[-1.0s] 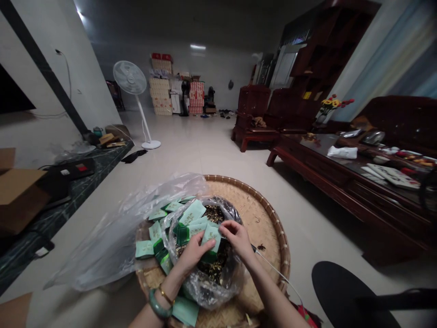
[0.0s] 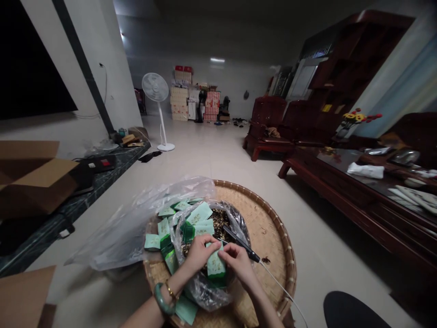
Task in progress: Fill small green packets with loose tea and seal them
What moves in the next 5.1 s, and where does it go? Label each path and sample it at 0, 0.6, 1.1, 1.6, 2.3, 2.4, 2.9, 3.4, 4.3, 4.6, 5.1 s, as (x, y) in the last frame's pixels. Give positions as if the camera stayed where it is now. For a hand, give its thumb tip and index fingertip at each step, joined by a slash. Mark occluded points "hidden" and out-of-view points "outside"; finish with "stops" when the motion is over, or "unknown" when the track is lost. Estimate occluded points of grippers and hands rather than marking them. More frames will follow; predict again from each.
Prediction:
small green tea packet: (216, 264) (204, 236) (193, 212) (168, 213) hidden hidden hidden hidden hidden hidden hidden
small green tea packet: hidden hidden hidden hidden (199, 216) (199, 217) (212, 239) (212, 244) (215, 244) (221, 240) (218, 239)
left hand: (220, 243)/(220, 248) (192, 219)/(193, 213) (191, 210)/(190, 198) (196, 224)/(198, 221) (193, 230)/(193, 228) (194, 228)/(194, 227) (209, 245)/(207, 241) (212, 241)/(213, 242) (211, 243)/(212, 240) (213, 239)/(214, 234) (206, 232)/(206, 235)
right hand: (216, 253)/(221, 257) (215, 257)/(215, 259) (221, 252)/(219, 254) (220, 252)/(219, 254) (231, 245)/(226, 243) (230, 241)/(225, 238) (225, 241)/(227, 225) (226, 238)/(227, 226) (225, 238)/(223, 240) (222, 240)/(224, 243) (225, 239)/(221, 243)

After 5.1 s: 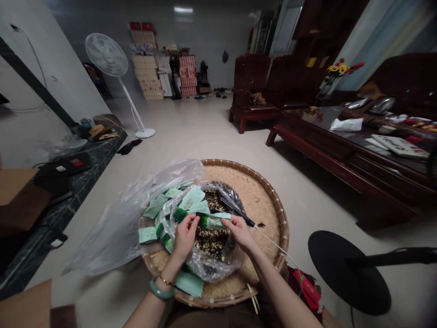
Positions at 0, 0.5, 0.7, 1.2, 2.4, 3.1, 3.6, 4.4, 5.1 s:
small green tea packet: (212, 220) (213, 225) (212, 230) (197, 222) (197, 221) (203, 225) (203, 229) (196, 223) (197, 223)
left hand: (199, 217)/(200, 220) (209, 231)/(207, 216) (213, 236)/(216, 219) (200, 226)/(194, 213) (199, 226)/(194, 213) (204, 230)/(201, 215) (206, 231)/(203, 215) (200, 228)/(196, 212) (202, 229)/(198, 213)
right hand: (219, 220)/(216, 224) (221, 218)/(215, 229) (209, 224)/(209, 239) (218, 244)/(213, 221) (218, 217)/(211, 218) (229, 204)/(220, 202) (224, 198)/(205, 199) (220, 257)/(213, 243) (216, 230)/(216, 221)

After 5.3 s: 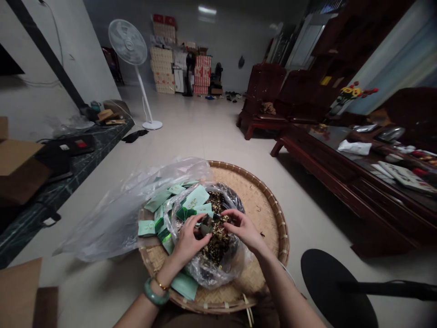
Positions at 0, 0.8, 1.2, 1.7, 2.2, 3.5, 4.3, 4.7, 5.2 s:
small green tea packet: (203, 227) (208, 228) (208, 231) (207, 232) (209, 232) (208, 228) (218, 228) (220, 231) (223, 224)
left hand: (208, 233)/(207, 216) (210, 234)/(209, 215) (210, 235)/(211, 217) (211, 236)/(210, 220) (213, 236)/(211, 223) (211, 236)/(209, 217) (218, 224)/(216, 213) (219, 230)/(218, 220) (217, 229)/(214, 220)
right hand: (222, 225)/(221, 216) (218, 228)/(213, 216) (219, 226)/(213, 223) (213, 229)/(206, 216) (217, 228)/(206, 225) (210, 236)/(209, 219) (223, 222)/(222, 227) (224, 213)/(225, 215) (231, 207)/(230, 213)

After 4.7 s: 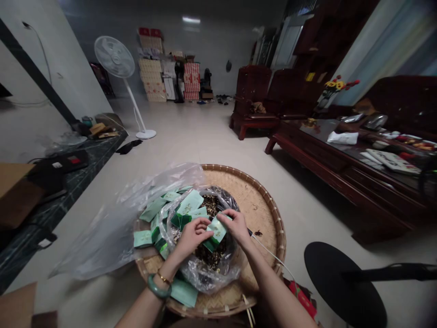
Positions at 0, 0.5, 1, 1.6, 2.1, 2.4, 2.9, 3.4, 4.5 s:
small green tea packet: (214, 233) (217, 226) (210, 238) (204, 230) (202, 239) (202, 240) (196, 232) (195, 229) (197, 232)
left hand: (213, 233)/(212, 222) (211, 232)/(209, 223) (218, 230)/(216, 235) (215, 239)/(212, 230) (206, 237)/(211, 236) (206, 239)/(213, 238) (207, 235)/(206, 231) stops
right hand: (217, 215)/(218, 217) (223, 209)/(223, 214) (208, 215)/(206, 219) (212, 230)/(210, 221) (207, 254)/(204, 258) (202, 252)/(206, 253) (222, 228)/(215, 230) (214, 252)/(209, 235) (206, 229)/(198, 228)

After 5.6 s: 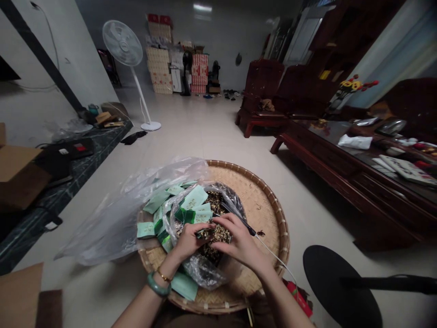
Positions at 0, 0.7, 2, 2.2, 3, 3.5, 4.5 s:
small green tea packet: (203, 233) (210, 223) (208, 230) (208, 236) (208, 232) (207, 232) (205, 223)
black corded heat sealer: (242, 221) (242, 221) (242, 221) (242, 221) (242, 221) (242, 221) (233, 219)
left hand: (213, 236)/(215, 230) (211, 242)/(211, 236) (210, 219)/(208, 222) (212, 222)/(210, 221) (213, 233)/(219, 229) (217, 242)/(212, 242) (215, 224)/(214, 221)
right hand: (213, 242)/(210, 223) (218, 210)/(218, 213) (212, 221)/(213, 215) (212, 220)/(214, 221) (216, 245)/(210, 241) (208, 239)/(210, 230) (231, 220)/(231, 208)

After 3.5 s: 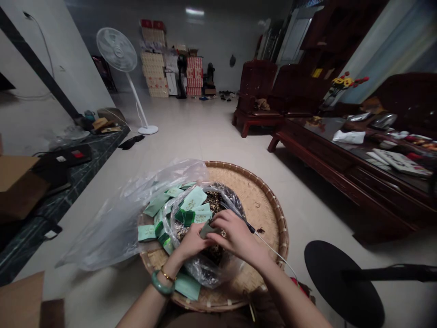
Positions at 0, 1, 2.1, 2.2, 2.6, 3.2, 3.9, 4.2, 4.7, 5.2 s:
small green tea packet: (207, 231) (205, 223) (211, 231) (210, 232) (211, 232) (211, 231) (208, 222) (212, 229) (209, 242) (166, 193)
black corded heat sealer: (242, 221) (231, 217) (226, 217) (226, 217) (226, 218) (226, 218) (231, 215) (244, 228) stops
left hand: (217, 240)/(212, 240) (214, 222)/(213, 220) (218, 229)/(218, 229) (212, 219)/(218, 228) (216, 224)/(218, 233) (220, 232)/(218, 231) (215, 227)/(215, 227) (219, 231)/(219, 226) (210, 219)/(211, 228) (164, 193)/(160, 187)
right hand: (207, 237)/(209, 229) (230, 219)/(230, 207) (224, 221)/(222, 217) (224, 221)/(222, 216) (224, 222)/(222, 221) (224, 223)/(223, 219) (229, 222)/(232, 210) (220, 216)/(219, 216) (216, 220)/(216, 225) (224, 218)/(222, 218)

